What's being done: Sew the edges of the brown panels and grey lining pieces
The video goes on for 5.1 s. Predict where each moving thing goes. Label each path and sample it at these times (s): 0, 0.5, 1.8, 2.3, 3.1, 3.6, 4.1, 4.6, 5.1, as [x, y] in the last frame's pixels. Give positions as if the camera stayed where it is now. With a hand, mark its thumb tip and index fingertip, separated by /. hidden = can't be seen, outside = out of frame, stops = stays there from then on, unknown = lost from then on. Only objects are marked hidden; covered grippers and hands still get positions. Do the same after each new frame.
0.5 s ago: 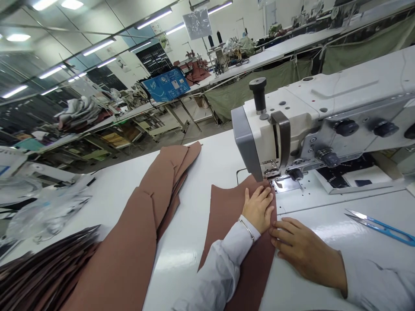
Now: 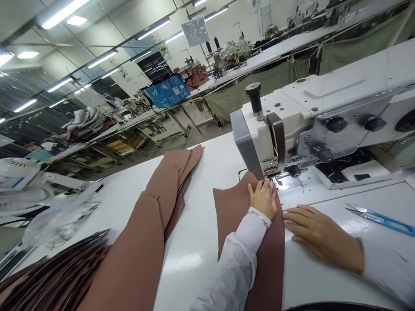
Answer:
brown fabric panel with grey backing: [250, 242] [246, 219] [231, 236] [207, 230] [247, 239] [248, 234] [249, 232] [252, 238] [251, 236]
thin white lining sheet: hidden outside outside [363, 279] [292, 241] [278, 297] [276, 299] hidden hidden
left hand: [273, 193]/[274, 184] [288, 202]/[271, 183] [216, 255]/[222, 260] [196, 220]/[213, 210] [271, 264]/[283, 244] [269, 259]/[286, 243] [268, 258]/[284, 242] [281, 229]/[277, 204] [283, 223]/[279, 205]
right hand: [297, 234]/[284, 227] outside outside outside/[327, 310] outside/[266, 291] [276, 301]/[269, 280] [275, 300]/[269, 278] [271, 295]/[262, 278] [269, 281]/[255, 270]

